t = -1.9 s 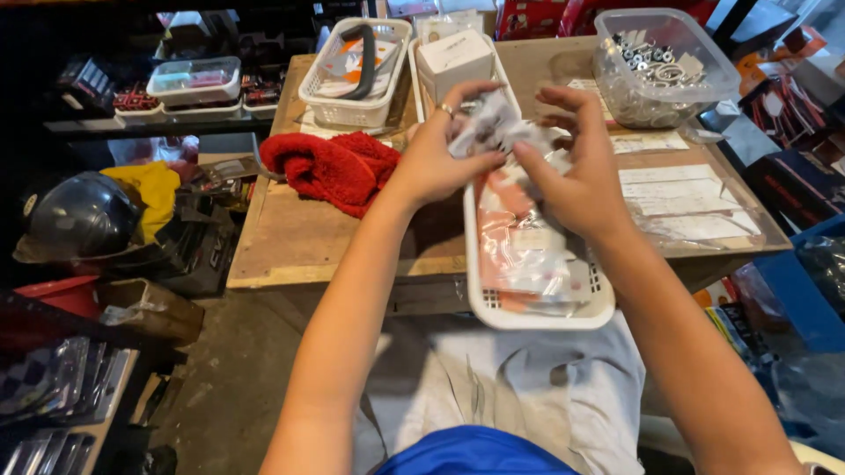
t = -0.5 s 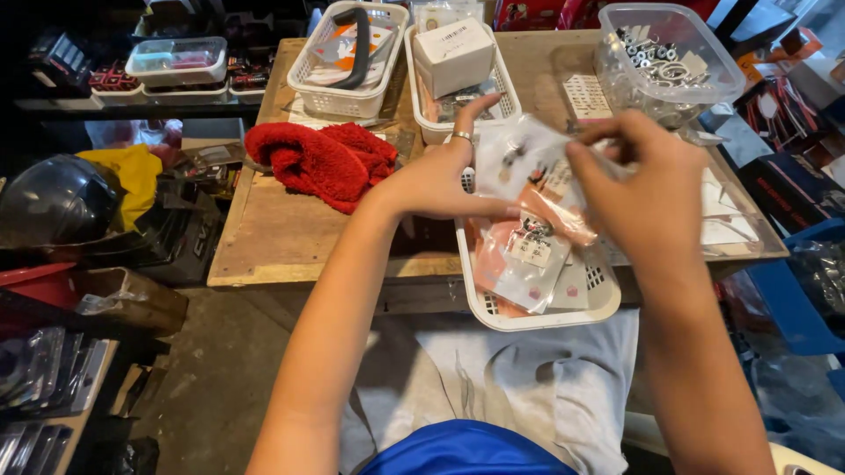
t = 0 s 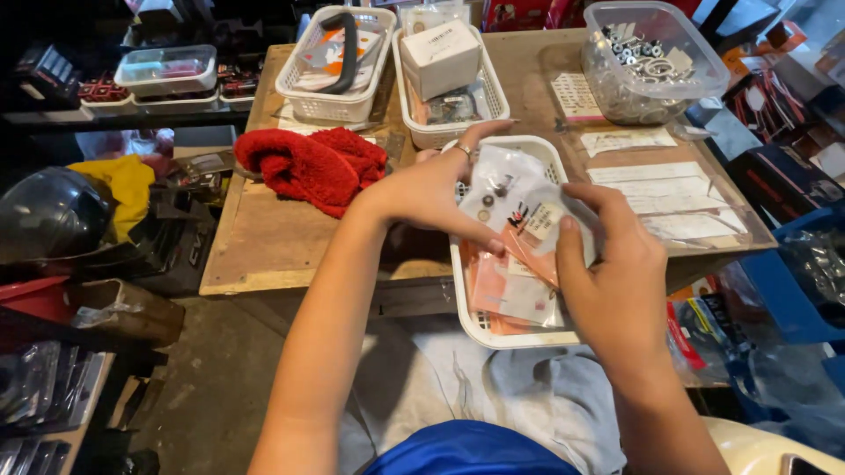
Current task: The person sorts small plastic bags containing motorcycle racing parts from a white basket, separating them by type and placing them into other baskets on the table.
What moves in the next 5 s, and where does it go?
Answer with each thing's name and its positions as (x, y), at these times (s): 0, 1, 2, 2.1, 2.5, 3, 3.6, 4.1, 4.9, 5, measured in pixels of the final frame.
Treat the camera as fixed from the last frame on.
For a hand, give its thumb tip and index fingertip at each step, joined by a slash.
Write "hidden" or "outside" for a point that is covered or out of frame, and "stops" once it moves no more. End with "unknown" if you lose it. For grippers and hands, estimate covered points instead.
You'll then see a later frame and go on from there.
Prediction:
white perforated plastic basket: (523, 243) (535, 235) (552, 238) (553, 237) (553, 237) (553, 237) (553, 237) (542, 228) stops
bunch of orange and clear parts bags: (518, 237) (528, 206) (527, 173) (529, 171) (521, 173) (515, 148) (519, 146) (536, 140) (546, 160) (545, 162)
left hand: (491, 246)/(505, 123) (510, 227)/(518, 93) (486, 210)/(497, 99) (494, 207)/(498, 118) (489, 210)/(495, 158) (509, 195)/(477, 101) (506, 195)/(460, 68) (547, 173)/(514, 88) (542, 155)/(551, 106) (526, 137)/(541, 95)
right hand: (569, 228)/(574, 185) (532, 250)/(575, 169) (545, 234)/(588, 135) (547, 228)/(601, 128) (544, 237)/(582, 147) (518, 204)/(581, 118) (546, 195)/(574, 111) (534, 193)/(575, 122) (556, 213)/(600, 105) (551, 213)/(596, 106)

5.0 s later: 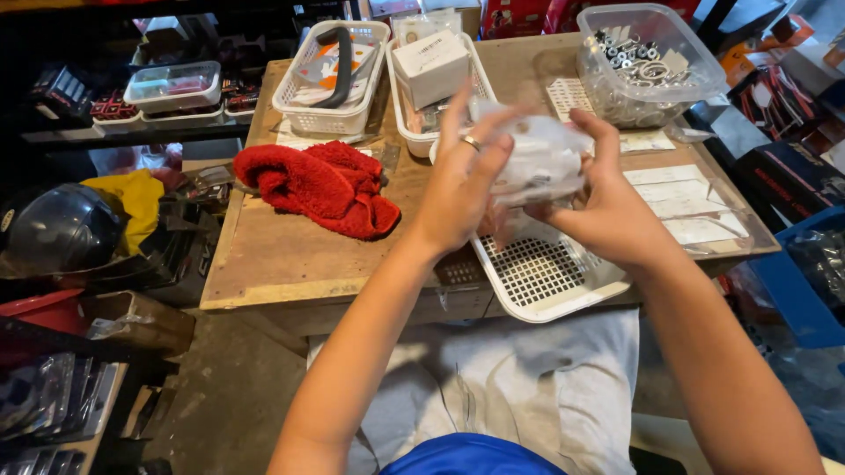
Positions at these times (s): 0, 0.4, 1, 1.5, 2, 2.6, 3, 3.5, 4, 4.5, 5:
white perforated plastic basket: (531, 231) (526, 231) (521, 229) (501, 229) (508, 225) (498, 232) (498, 232) (498, 232) (502, 235) (497, 238) (491, 236)
bunch of orange and clear parts bags: (531, 169) (529, 158) (530, 153) (515, 156) (515, 169) (529, 159) (527, 161) (529, 159) (546, 162) (570, 139) (569, 139)
single orange and clear parts bag: hidden hidden hidden hidden hidden hidden (487, 109) (461, 106) (463, 138) (471, 149) (476, 145)
left hand: (509, 147)/(522, 105) (524, 140)/(517, 78) (547, 203)/(493, 90) (488, 198)/(476, 85) (476, 188)/(483, 81) (485, 158)/(493, 140) (470, 133)/(465, 132) (439, 121)/(436, 119) (447, 140)/(432, 87) (463, 154)/(461, 122) (454, 161)/(471, 138)
right hand: (540, 218)/(578, 113) (527, 220)/(570, 108) (535, 196)/(564, 96) (503, 192)/(553, 92) (512, 186)/(524, 132) (528, 188)/(538, 148) (528, 182)/(538, 150) (541, 174)/(543, 147) (566, 168)/(561, 137) (595, 141)/(587, 119) (602, 136)/(588, 119)

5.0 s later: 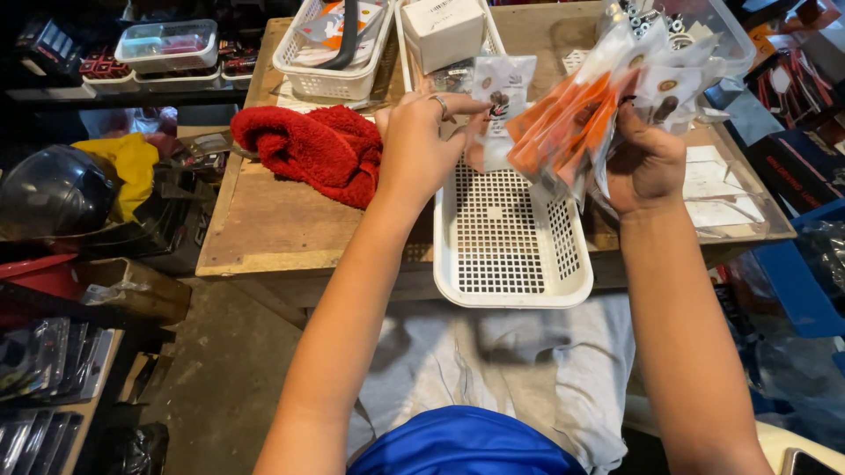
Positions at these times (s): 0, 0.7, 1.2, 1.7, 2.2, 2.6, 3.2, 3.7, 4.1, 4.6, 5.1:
bunch of orange and clear parts bags: (594, 112) (591, 111) (594, 107) (597, 114) (543, 144) (513, 138) (540, 123) (542, 130) (563, 119) (565, 110) (576, 87)
single orange and clear parts bag: (498, 112) (488, 106) (488, 183) (497, 182) (483, 98) (485, 83) (475, 63) (485, 102) (504, 68) (486, 55) (491, 47)
left hand: (472, 129)/(492, 105) (456, 120)/(472, 103) (468, 108)/(477, 90) (477, 191)/(475, 148) (472, 115)/(490, 39) (467, 86)/(425, 23) (447, 66)/(430, 26) (497, 107)/(497, 59) (473, 85)/(476, 59) (447, 43)/(442, 30) (450, 64)/(440, 4)
right hand: (631, 111)/(616, 91) (624, 117)/(618, 93) (627, 116)/(617, 91) (626, 118)/(616, 94) (560, 148)/(567, 104) (523, 153)/(520, 92) (553, 133)/(578, 73) (563, 133)/(566, 88) (593, 120)/(584, 85) (595, 113)/(594, 75) (604, 91)/(611, 59)

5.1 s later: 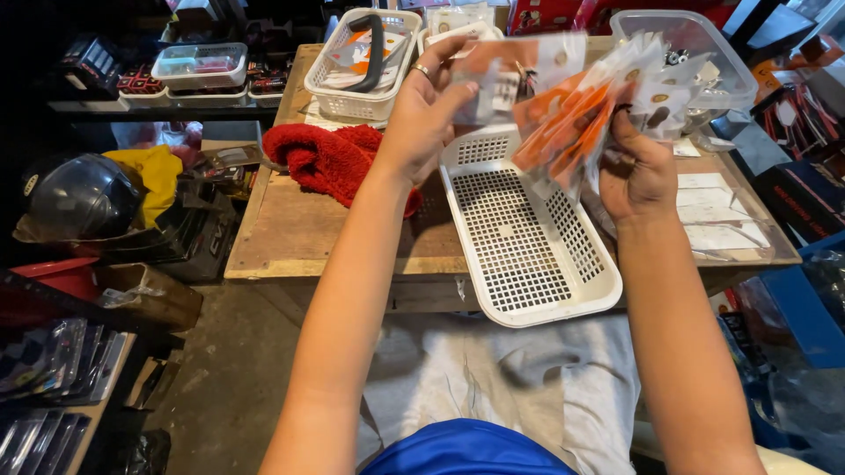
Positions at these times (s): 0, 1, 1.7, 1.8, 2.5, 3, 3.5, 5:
bunch of orange and clear parts bags: (591, 116) (579, 123) (575, 126) (576, 126) (572, 129) (584, 125) (589, 121) (599, 132)
single orange and clear parts bag: (515, 79) (530, 92) (529, 93) (532, 93) (531, 93) (534, 100) (549, 104) (552, 90)
left hand: (473, 92)/(466, 38) (493, 98)/(490, 82) (472, 93)/(464, 90) (474, 91)/(459, 93) (471, 80)/(477, 88) (484, 115)/(470, 132) (515, 153)/(512, 112) (514, 117)/(514, 102)
right hand: (619, 121)/(625, 91) (608, 129)/(626, 93) (599, 134)/(618, 99) (600, 133)/(620, 99) (592, 138)/(626, 111) (604, 133)/(626, 117) (606, 124)/(641, 107) (616, 146)/(619, 110)

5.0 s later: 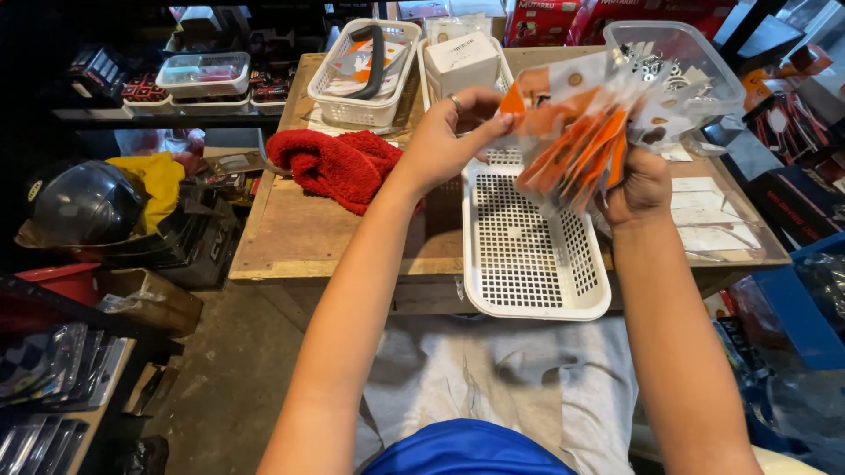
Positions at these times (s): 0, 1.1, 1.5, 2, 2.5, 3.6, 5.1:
bunch of orange and clear parts bags: (597, 137) (567, 162) (548, 156) (578, 147) (579, 145) (569, 144) (610, 128)
single orange and clear parts bag: (549, 95) (515, 116) (501, 117) (516, 123) (522, 123) (510, 129) (543, 121)
left hand: (513, 122)/(513, 107) (511, 152)/(510, 130) (492, 148)/(493, 109) (507, 159)/(507, 106) (516, 152)/(517, 117) (517, 153)/(525, 103) (499, 146)/(480, 155)
right hand: (614, 150)/(616, 115) (589, 159)/(602, 124) (562, 153)/(587, 123) (604, 137)/(605, 122) (599, 136)/(611, 114) (587, 143)/(602, 119) (631, 114)/(620, 95)

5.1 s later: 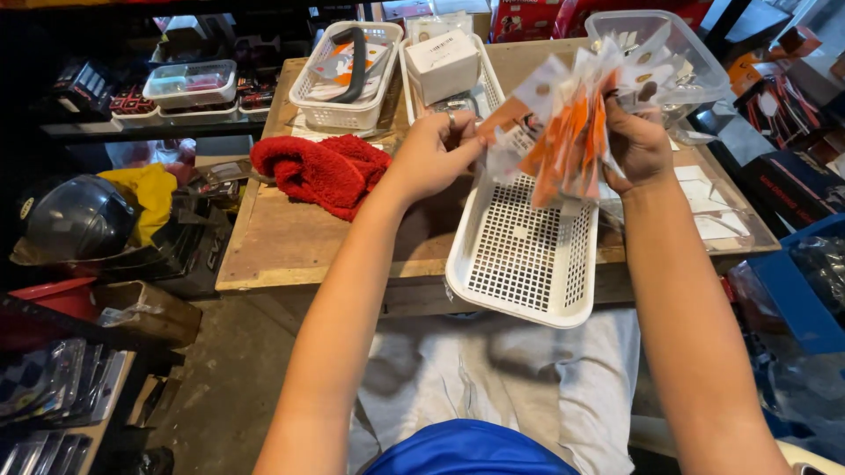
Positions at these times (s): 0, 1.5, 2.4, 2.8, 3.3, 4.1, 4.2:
bunch of orange and clear parts bags: (591, 121) (553, 138) (557, 138) (555, 136) (561, 130) (598, 119) (616, 111)
single orange and clear parts bag: (523, 119) (502, 122) (507, 119) (503, 119) (502, 114) (528, 136) (532, 133)
left hand: (481, 146)/(462, 156) (488, 163)/(477, 115) (499, 152)/(498, 150) (496, 149)/(481, 157) (484, 147)/(484, 98) (516, 156)/(514, 145) (525, 148)/(520, 141)
right hand: (610, 107)/(599, 88) (563, 129)/(590, 86) (566, 121)/(604, 82) (565, 121)/(599, 81) (574, 118)/(619, 82) (613, 107)/(615, 82) (633, 107)/(632, 79)

